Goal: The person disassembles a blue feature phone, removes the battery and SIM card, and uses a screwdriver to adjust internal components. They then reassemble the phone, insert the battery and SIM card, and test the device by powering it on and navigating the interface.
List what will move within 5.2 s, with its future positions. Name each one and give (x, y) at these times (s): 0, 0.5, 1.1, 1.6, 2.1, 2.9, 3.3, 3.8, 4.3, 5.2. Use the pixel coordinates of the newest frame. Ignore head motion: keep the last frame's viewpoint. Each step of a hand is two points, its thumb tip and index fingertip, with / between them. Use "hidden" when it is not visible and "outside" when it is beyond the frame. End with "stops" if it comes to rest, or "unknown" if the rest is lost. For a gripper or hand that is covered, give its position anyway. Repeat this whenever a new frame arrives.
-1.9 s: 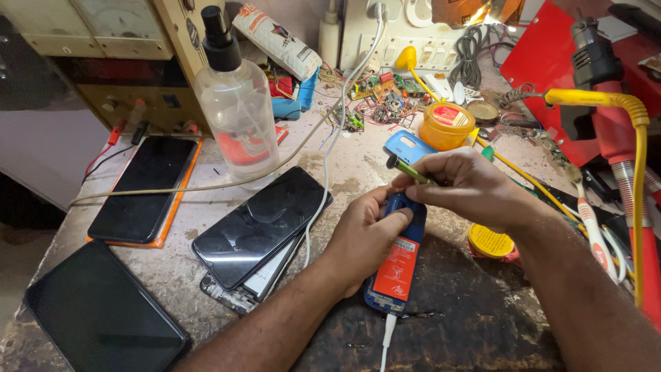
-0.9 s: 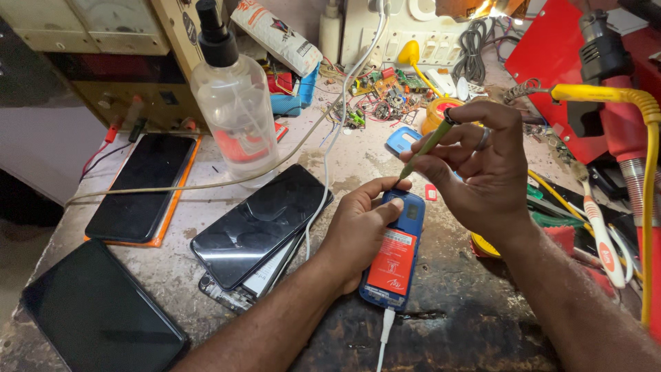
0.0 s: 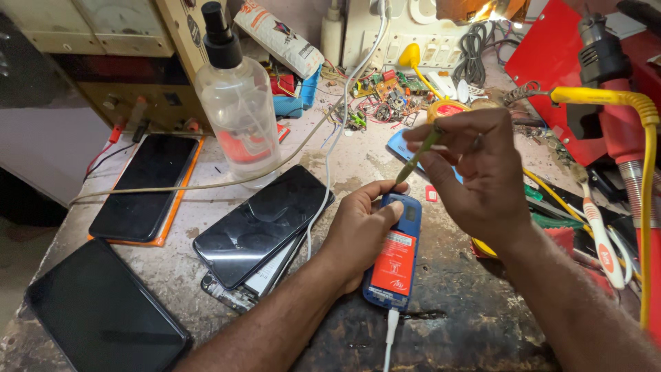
blue feature phone: (393, 252) (394, 254) (391, 256) (391, 258) (390, 244) (364, 207) (332, 163) (341, 148) (363, 159) (381, 216)
green screwdriver: (416, 158) (412, 165) (416, 165) (407, 165) (458, 126) (422, 153) (420, 174) (439, 155) (447, 153) (464, 167)
red phone battery: (393, 263) (394, 264) (392, 268) (391, 269) (391, 256) (376, 218) (350, 174) (355, 159) (387, 168) (385, 196)
white charging cable: (388, 349) (389, 352) (387, 352) (388, 354) (388, 356) (435, 334) (462, 309) (473, 293) (492, 308) (478, 336)
left hand: (402, 206)/(408, 190) (403, 208)/(409, 195) (401, 211)/(407, 197) (402, 213)/(407, 201) (394, 195)/(389, 187) (361, 190)/(354, 157) (327, 147)/(304, 113) (386, 178)/(383, 154) (380, 162)/(397, 148) (391, 180)/(403, 165)
right hand: (417, 165)/(444, 129) (402, 177)/(437, 138) (411, 176)/(448, 139) (401, 184)/(432, 139) (451, 129)/(452, 87) (410, 158)/(419, 153) (410, 186)/(400, 189) (420, 166)/(414, 164) (428, 166)/(425, 161) (432, 161)/(432, 154)

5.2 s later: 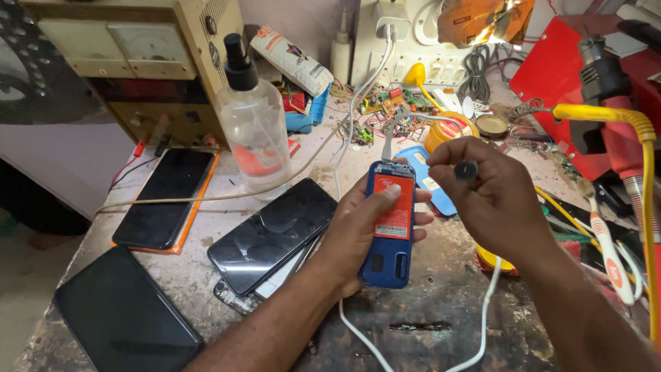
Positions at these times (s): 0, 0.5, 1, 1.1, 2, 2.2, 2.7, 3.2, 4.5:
blue feature phone: (388, 224) (393, 233) (393, 240) (396, 248) (388, 250) (388, 253) (387, 253) (387, 253) (388, 263)
green screwdriver: (468, 178) (462, 179) (455, 194) (463, 186) (470, 164) (455, 177) (447, 177) (450, 175) (446, 180)
red phone battery: (393, 206) (395, 219) (396, 228) (396, 233) (389, 234) (390, 236) (390, 236) (389, 236) (390, 247)
left hand: (398, 190)/(409, 176) (406, 207)/(413, 175) (409, 214)/(410, 180) (409, 215)/(415, 183) (400, 212)/(403, 189) (402, 214)/(406, 191) (402, 214)/(406, 192) (401, 214)/(407, 190) (401, 226)/(409, 206)
right hand: (436, 172)/(437, 166) (425, 182)/(424, 180) (424, 195)/(424, 181) (420, 194)/(432, 184) (466, 179)/(519, 138) (451, 182)/(516, 158) (441, 188)/(498, 156) (445, 185)/(502, 160) (425, 192)/(475, 151)

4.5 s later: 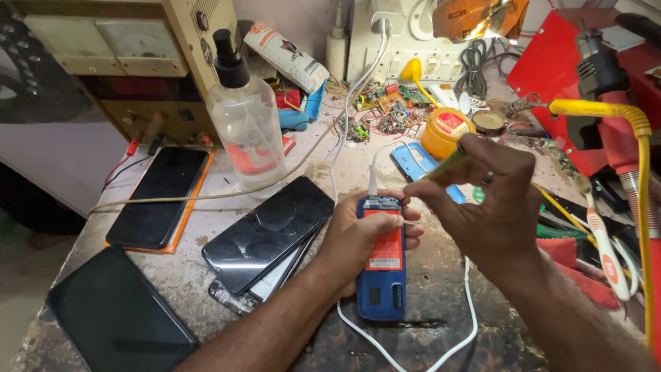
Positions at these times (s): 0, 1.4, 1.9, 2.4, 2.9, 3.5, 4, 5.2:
blue feature phone: (381, 257) (339, 249) (401, 206) (388, 238) (387, 234) (383, 248) (392, 256) (386, 246)
green screwdriver: (438, 173) (490, 134) (554, 116) (517, 137) (496, 148) (440, 148) (410, 163) (427, 182)
red phone battery: (383, 241) hidden hidden (389, 226) (387, 225) (386, 235) (399, 244) (396, 231)
white charging cable: (472, 335) (456, 337) (471, 338) (456, 313) (452, 310) (446, 322) (442, 321) (439, 320)
left hand: (395, 220)/(403, 200) (391, 252)/(386, 247) (413, 218)/(412, 191) (405, 198)/(409, 186) (407, 197)/(410, 185) (400, 207)/(408, 203) (403, 221)/(426, 200) (407, 214)/(422, 196)
right hand: (418, 185)/(466, 143) (467, 145)/(518, 91) (551, 117)/(640, 87) (514, 129)/(523, 117) (450, 166)/(490, 136) (428, 160)/(429, 156) (416, 171)/(414, 157) (406, 192)/(405, 182)

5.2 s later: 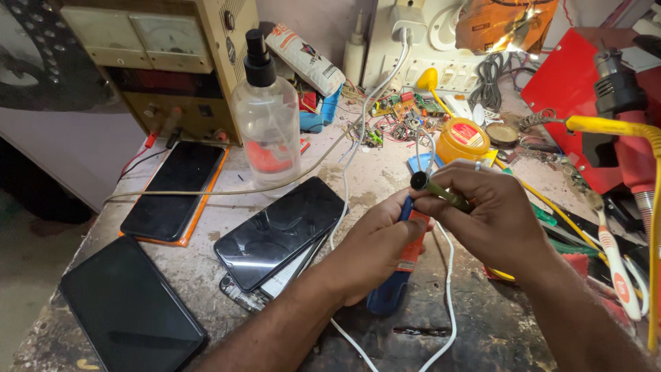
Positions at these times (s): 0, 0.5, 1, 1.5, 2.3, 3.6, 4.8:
green screwdriver: (446, 194) (446, 168) (464, 171) (454, 173) (432, 187) (431, 189) (517, 158)
red phone battery: (412, 242) (411, 240) (410, 242) (410, 242) (406, 249) (405, 253) (404, 243)
left hand: (424, 225)/(440, 208) (408, 208)/(429, 200) (404, 209)/(431, 201) (404, 209)/(432, 203) (405, 217)/(423, 219) (413, 232)/(422, 227) (428, 221)/(429, 214)
right hand: (424, 203)/(424, 192) (442, 192)/(435, 168) (442, 179)/(521, 145) (432, 187)/(497, 149) (430, 193)/(472, 168) (436, 194)/(464, 171) (506, 162)/(563, 106)

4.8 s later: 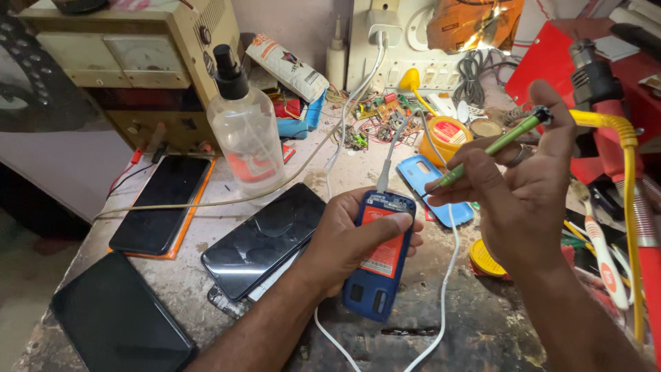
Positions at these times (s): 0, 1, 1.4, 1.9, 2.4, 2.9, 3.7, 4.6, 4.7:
blue feature phone: (379, 255) (366, 248) (364, 236) (349, 232) (363, 245) (349, 223) (351, 226) (361, 232) (360, 233)
green screwdriver: (487, 152) (518, 146) (432, 188) (428, 195) (422, 205) stops
red phone battery: (383, 242) (368, 233) (363, 219) (360, 214) (369, 223) (441, 294) (435, 297) stops
red SIM card: (430, 215) (430, 215) (430, 215) (430, 215) (430, 215) (430, 215) (420, 228) (373, 209) (363, 215)
white charging cable: (442, 331) (435, 328) (422, 330) (414, 340) (405, 350) (401, 351) (400, 348) (400, 337) (399, 337)
left hand: (404, 220)/(407, 212) (384, 206)/(384, 198) (349, 200)/(367, 169) (342, 169)/(375, 176) (357, 184)/(382, 179) (320, 170)/(353, 161) (318, 174)/(351, 156) (337, 180)/(372, 164) (338, 180)/(372, 167)
right hand: (474, 157)/(528, 99) (503, 143)/(513, 100) (430, 194)/(425, 173) (424, 189)/(430, 171) (380, 248)/(374, 206) (428, 259)/(435, 257) (418, 237)/(419, 220) (379, 204)/(370, 197) (368, 208)/(358, 205)

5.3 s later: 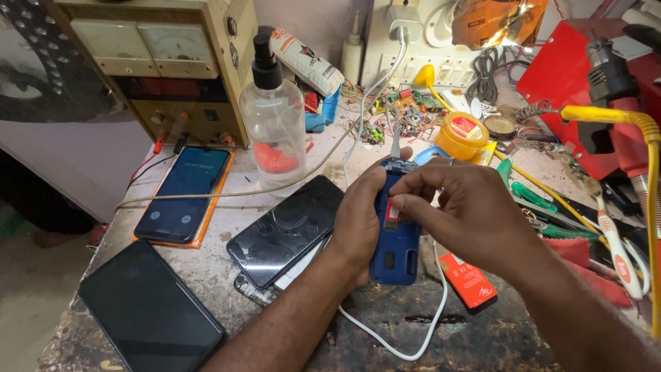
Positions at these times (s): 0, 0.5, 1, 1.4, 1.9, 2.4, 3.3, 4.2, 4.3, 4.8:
blue feature phone: (396, 221) (398, 218) (393, 219) (389, 220) (387, 208) (388, 201) (374, 198) (369, 203) stops
green screwdriver: (462, 190) (462, 190) (462, 190) (462, 190) (456, 187) (509, 188) hidden (519, 211) stops
red SIM card: (393, 212) (402, 206) (389, 212) (385, 216) hidden hidden (364, 200) (358, 207) stops
white charging cable: (435, 322) (437, 318) (435, 323) (424, 350) (435, 336) (437, 330) (437, 344) (433, 345) (432, 345) (428, 340)
round yellow lid: (519, 254) (519, 254) (519, 254) (519, 254) (519, 254) (519, 254) (495, 205) hidden hidden hidden
red cloth: (580, 263) (580, 263) (580, 263) (580, 263) (580, 263) (580, 263) (580, 263) (651, 225) (605, 217) (587, 230)
left hand: (377, 168)/(410, 153) (379, 167)/(414, 143) (373, 169)/(402, 144) (366, 164)/(393, 144) (396, 183)/(386, 166) (393, 187)/(387, 152) (364, 160)/(370, 147) (370, 183)/(373, 152) stops
right hand: (401, 202)/(399, 198) (418, 201)/(413, 194) (399, 204)/(396, 194) (396, 268)/(389, 226) (465, 199)/(462, 182) (510, 186)/(512, 176) (505, 192)/(499, 193) (644, 235)/(649, 239) (610, 229)/(597, 222) (583, 280)/(568, 266)

